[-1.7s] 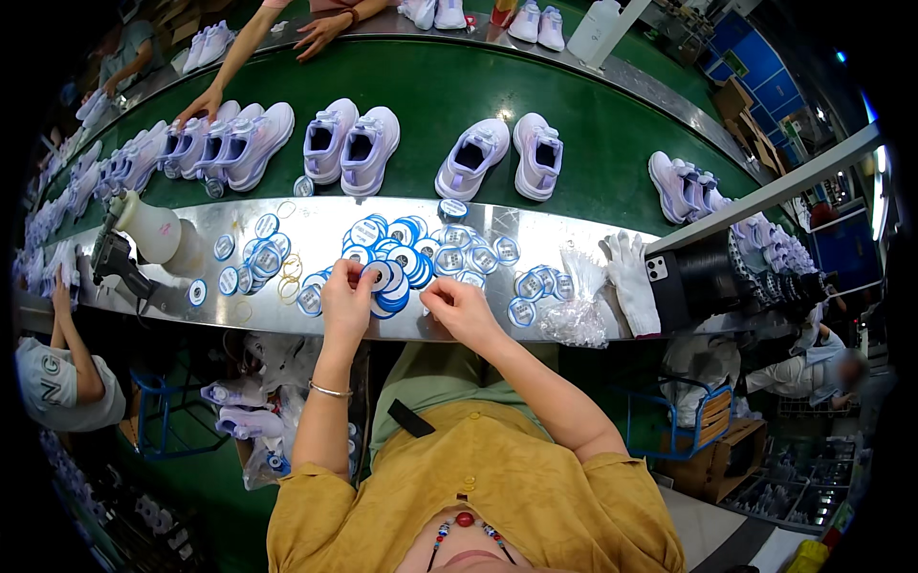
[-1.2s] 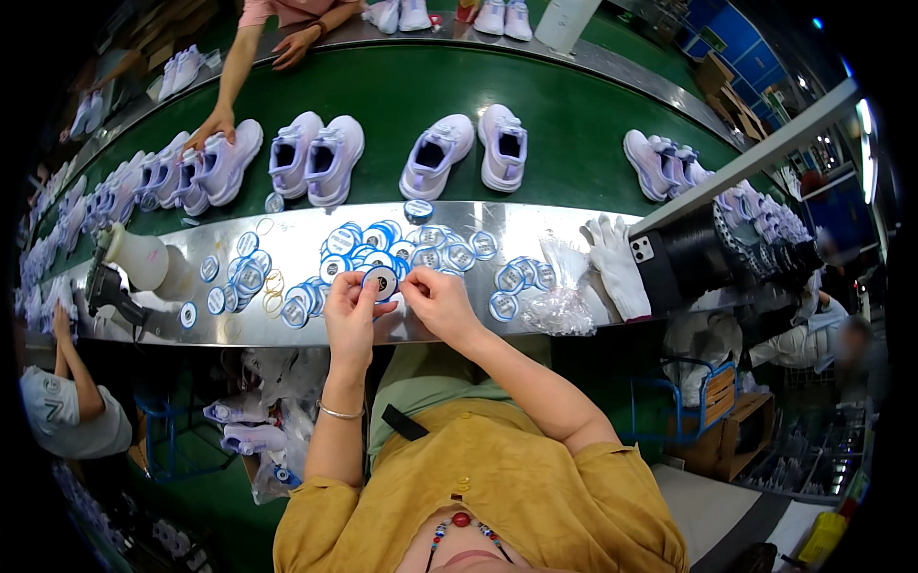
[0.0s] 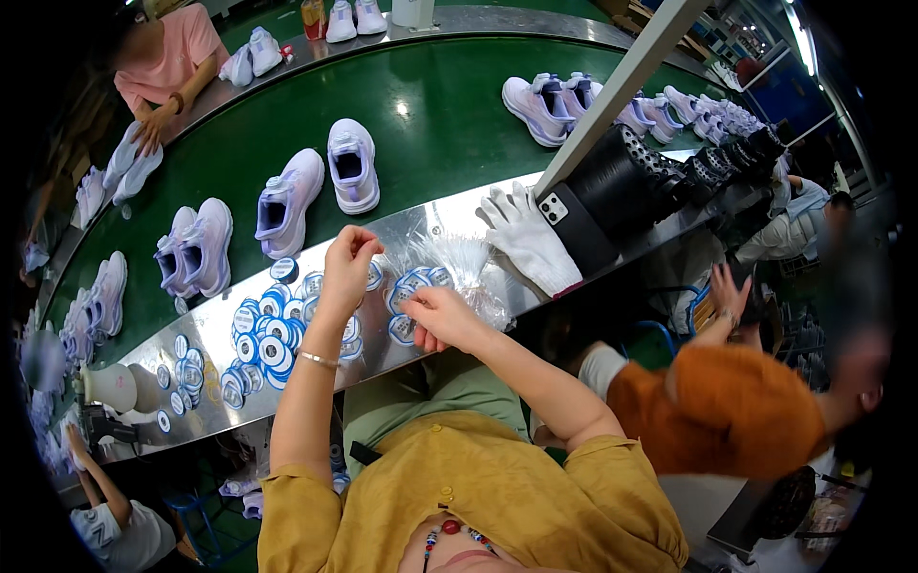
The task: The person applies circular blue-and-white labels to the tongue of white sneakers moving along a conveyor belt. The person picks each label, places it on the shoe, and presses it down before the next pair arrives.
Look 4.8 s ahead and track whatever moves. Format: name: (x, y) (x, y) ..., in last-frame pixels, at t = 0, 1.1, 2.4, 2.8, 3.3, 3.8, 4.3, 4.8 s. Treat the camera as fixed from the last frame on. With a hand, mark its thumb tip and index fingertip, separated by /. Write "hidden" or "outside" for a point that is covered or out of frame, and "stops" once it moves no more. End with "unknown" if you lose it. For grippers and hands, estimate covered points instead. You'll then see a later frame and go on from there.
round blue-and-white label: hidden hidden (358, 277) (347, 284) (338, 293) (359, 301) (352, 352) (338, 346)
thin clear plastic tag fastener: hidden (433, 264) (402, 262) (369, 291) (354, 299) (360, 287) (341, 332) (325, 338)
left hand: (376, 243)/(377, 241) (425, 302)/(421, 288) (358, 283)/(349, 295) (340, 291)/(339, 298) (333, 293)/(331, 297) (346, 296)/(347, 291) (341, 337)/(342, 335) (297, 337)/(281, 328)
right hand: (404, 306)/(408, 317) (468, 282)/(447, 264) (408, 265)/(411, 263) (372, 293)/(377, 293) (360, 297)/(366, 297) (371, 291)/(372, 287) (346, 335)/(342, 334) (329, 337)/(338, 338)

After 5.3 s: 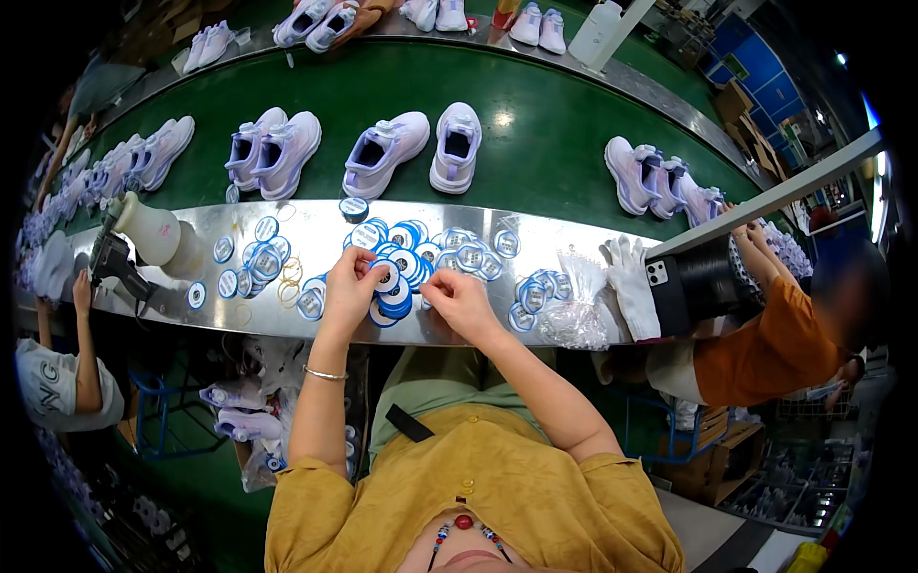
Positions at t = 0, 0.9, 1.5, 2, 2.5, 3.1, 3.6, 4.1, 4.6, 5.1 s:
white and lavender sneaker: (625, 175) (625, 175) (625, 175) (652, 169) (617, 149) (574, 136) (588, 112) stops
white and lavender sneaker: (656, 182) (656, 182) (656, 182) (674, 178) (639, 163) (608, 145) (606, 126) stops
round blue-and-white label: (427, 301) (456, 286) hidden hidden hidden hidden hidden hidden hidden hidden
round blue-and-white label: (383, 275) (441, 273) hidden hidden hidden (505, 214) (500, 217) (512, 190) stops
thin clear plastic tag fastener: (419, 288) (455, 278) (540, 257) hidden hidden hidden (509, 194) (509, 174) (509, 174) (497, 165)
left hand: (385, 268)/(376, 265) (432, 266)/(434, 270) (533, 258)/(535, 254) (622, 197)/(629, 186) (565, 181)/(568, 176) (508, 193)/(504, 190) (503, 186)/(502, 190) (493, 169)/(494, 173) (501, 174)/(502, 179) (488, 171)/(495, 157)
right hand: (424, 288)/(429, 294) (460, 280)/(462, 289) (545, 266)/(543, 264) (640, 204)/(640, 205) (607, 190)/(608, 192) (542, 205)/(542, 204) (521, 198)/(522, 196) (531, 184)/(527, 175) (518, 171)/(515, 167) (503, 167)/(501, 168)

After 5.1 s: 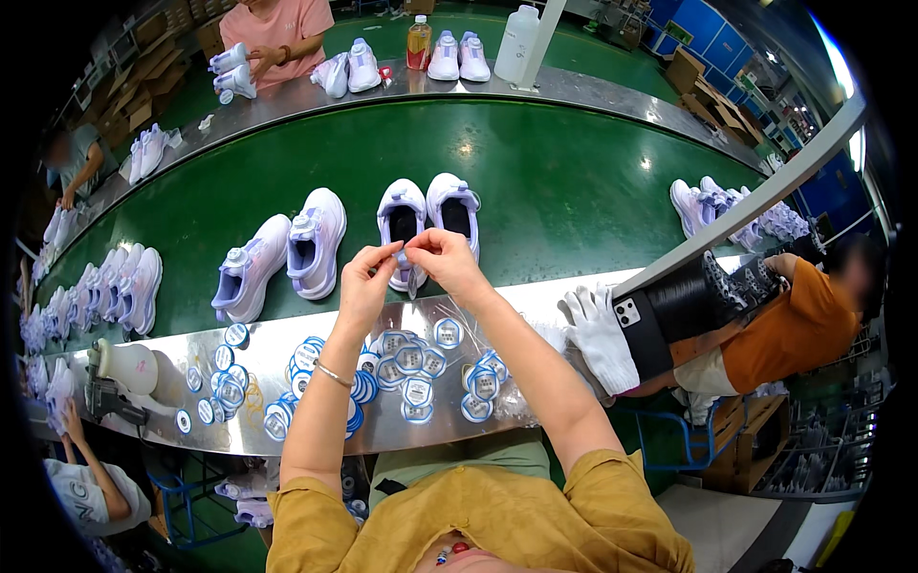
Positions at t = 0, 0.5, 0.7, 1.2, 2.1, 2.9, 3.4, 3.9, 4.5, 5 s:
white and lavender sneaker: (402, 222) (402, 222) (402, 222) (402, 222) (361, 234) (348, 238) (336, 236) (333, 230) (325, 230) (321, 233)
round blue-and-white label: (412, 282) (403, 283) (401, 283) (393, 284) (368, 299) (368, 299) (368, 299) (368, 299) hidden hidden
thin clear plastic tag fastener: (403, 249) (395, 252) (392, 256) (385, 258) hidden hidden hidden hidden hidden hidden
left hand: (396, 259)/(400, 241) (395, 271)/(400, 236) (393, 270)/(396, 233) (385, 266)/(384, 235) (354, 233)/(356, 225) (361, 246)/(367, 237) (357, 256)/(362, 246) (357, 265)/(360, 251) (347, 269)/(349, 255) (341, 268)/(342, 256)
right hand: (409, 251)/(409, 251) (400, 259)/(401, 260) (396, 263)/(396, 262) (390, 265)/(394, 264) (399, 226)/(394, 222) (375, 224)/(371, 221) (361, 236)/(361, 223) (351, 247)/(362, 230) (345, 244)/(344, 225) (337, 247)/(344, 231)

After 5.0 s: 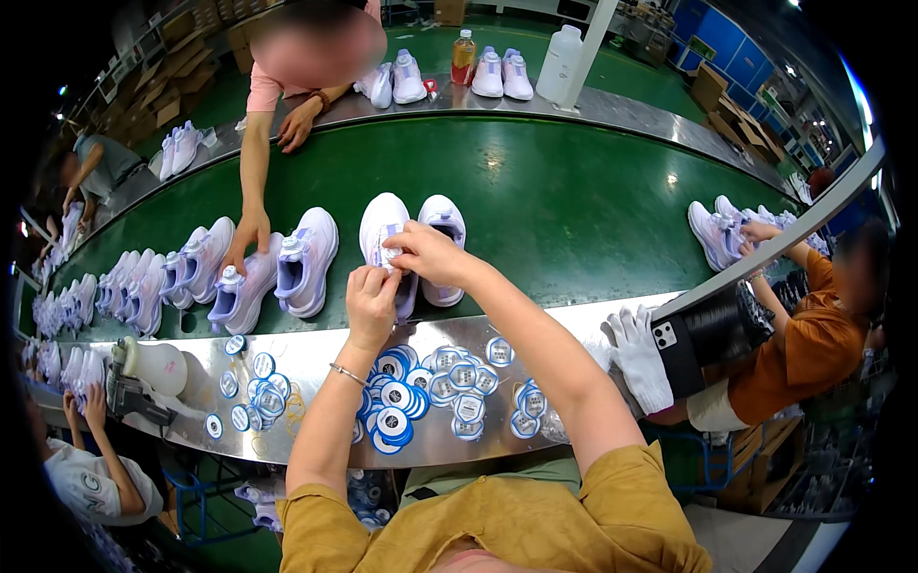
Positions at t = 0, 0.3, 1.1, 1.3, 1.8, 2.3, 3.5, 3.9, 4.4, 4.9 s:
white and lavender sneaker: (386, 249) (383, 248) (371, 251) (369, 251) (357, 254) (340, 246) (315, 263) stops
white and lavender sneaker: (443, 248) (443, 248) (443, 248) (443, 248) (443, 248) (406, 252) (398, 256) (391, 256) (384, 254) (382, 261)
left hand: (394, 284)/(397, 272) (392, 284)/(395, 272) (372, 281)/(376, 271) (370, 281)/(374, 271) (360, 281)/(365, 272) (366, 255)/(359, 232) (393, 257)/(393, 250) (393, 265)/(394, 252) (389, 273)/(390, 260) (391, 287)/(393, 270)
right hand: (390, 262)/(397, 247) (384, 263)/(399, 243) (382, 264)/(377, 244) (378, 261)/(370, 243) (366, 263)/(363, 246) (420, 241)/(432, 217) (401, 237)/(395, 236) (391, 241)/(388, 238) (379, 253)/(383, 239) (381, 259)/(381, 243)

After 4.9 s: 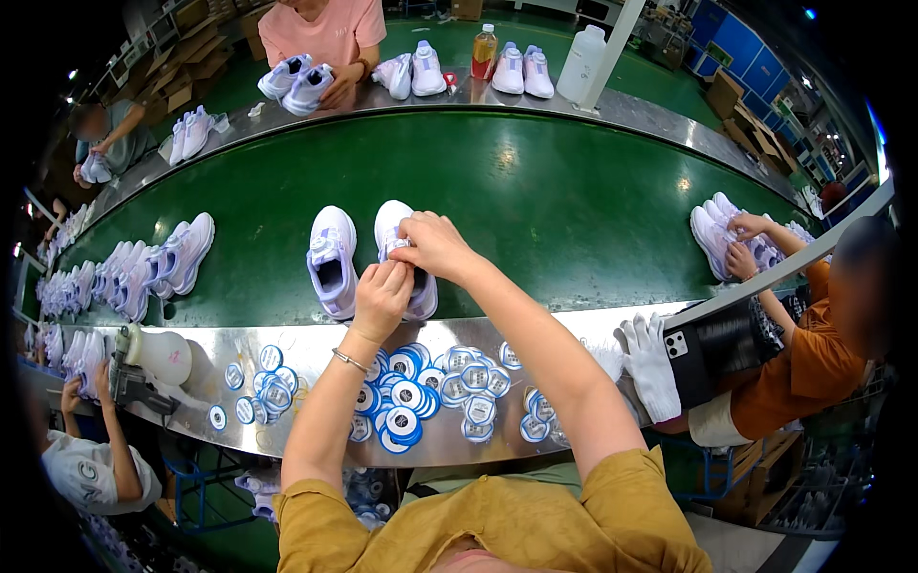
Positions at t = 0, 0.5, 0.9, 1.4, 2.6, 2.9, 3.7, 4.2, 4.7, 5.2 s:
white and lavender sneaker: (333, 262) (333, 262) (333, 262) (333, 262) (333, 262) (333, 262) (272, 259) (248, 261) stops
white and lavender sneaker: (404, 258) (398, 260) (394, 262) (397, 261) (387, 261) (384, 263) (307, 229) (282, 224) stops
thin clear plastic tag fastener: hidden hidden hidden hidden hidden hidden hidden (573, 323) (661, 340) (594, 363)
left hand: (408, 283)/(411, 266) (399, 280)/(401, 264) (394, 282)/(396, 264) (394, 280)/(397, 264) (380, 279)/(382, 263) (375, 280)/(377, 264) (319, 265)/(314, 246) (597, 415)/(601, 393) (577, 397)/(584, 380) (504, 344)/(489, 331)
right hand: (398, 254)/(399, 236) (393, 252)/(393, 235) (385, 255)/(392, 240) (381, 254)/(391, 235) (376, 254)/(373, 237) (371, 255)/(366, 242) (655, 318)/(653, 314) (581, 319)/(578, 319) (677, 317)/(675, 318) (595, 368)/(594, 371)

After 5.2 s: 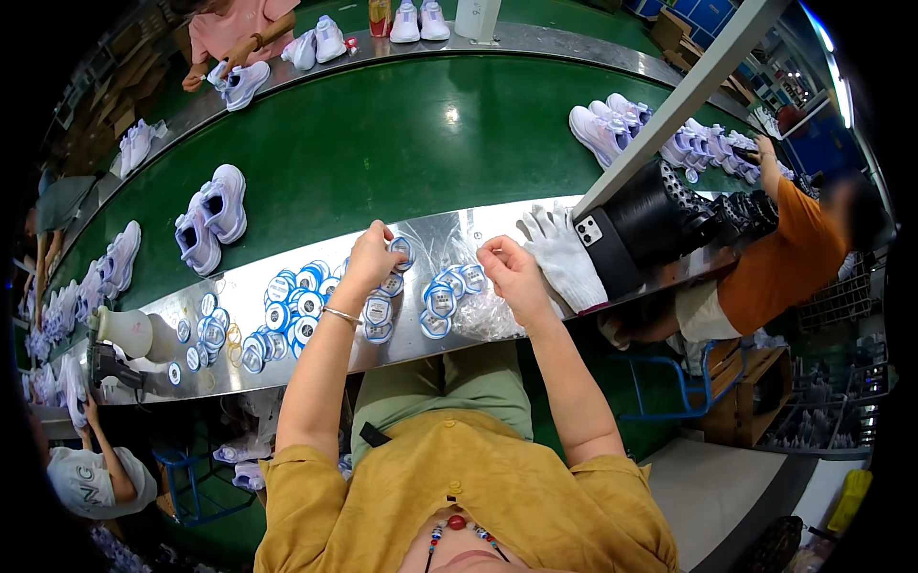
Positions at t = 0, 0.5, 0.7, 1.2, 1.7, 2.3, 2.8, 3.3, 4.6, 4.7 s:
round blue-and-white label: (400, 254) (378, 263) (380, 267) (371, 275) (373, 276) (408, 291) (390, 318) (374, 343) hidden hidden
round blue-and-white label: hidden hidden hidden hidden hidden (310, 304) (310, 304) (308, 330) (350, 325) (355, 328)
thin clear plastic tag fastener: (478, 249) (418, 269) (398, 267) (394, 269) (390, 263) (415, 280) (394, 321) (369, 325) (358, 321) (366, 322)
left hand: (404, 255)/(389, 246) (383, 262)/(377, 261) (386, 268)/(381, 266) (377, 268)/(384, 266) (383, 279)/(385, 276) (375, 281)/(371, 270) (392, 320)/(393, 329) (320, 329)/(307, 321) (334, 327)/(343, 326) (344, 327)/(352, 323)
right hand: (479, 253)/(481, 257) (418, 277)/(421, 276) (400, 266)/(403, 268) (400, 271)/(406, 271) (389, 266)/(394, 265) (422, 284)/(423, 281) (402, 334)/(401, 327) (369, 330)/(378, 332) (370, 326)/(374, 325) (375, 332)/(379, 330)

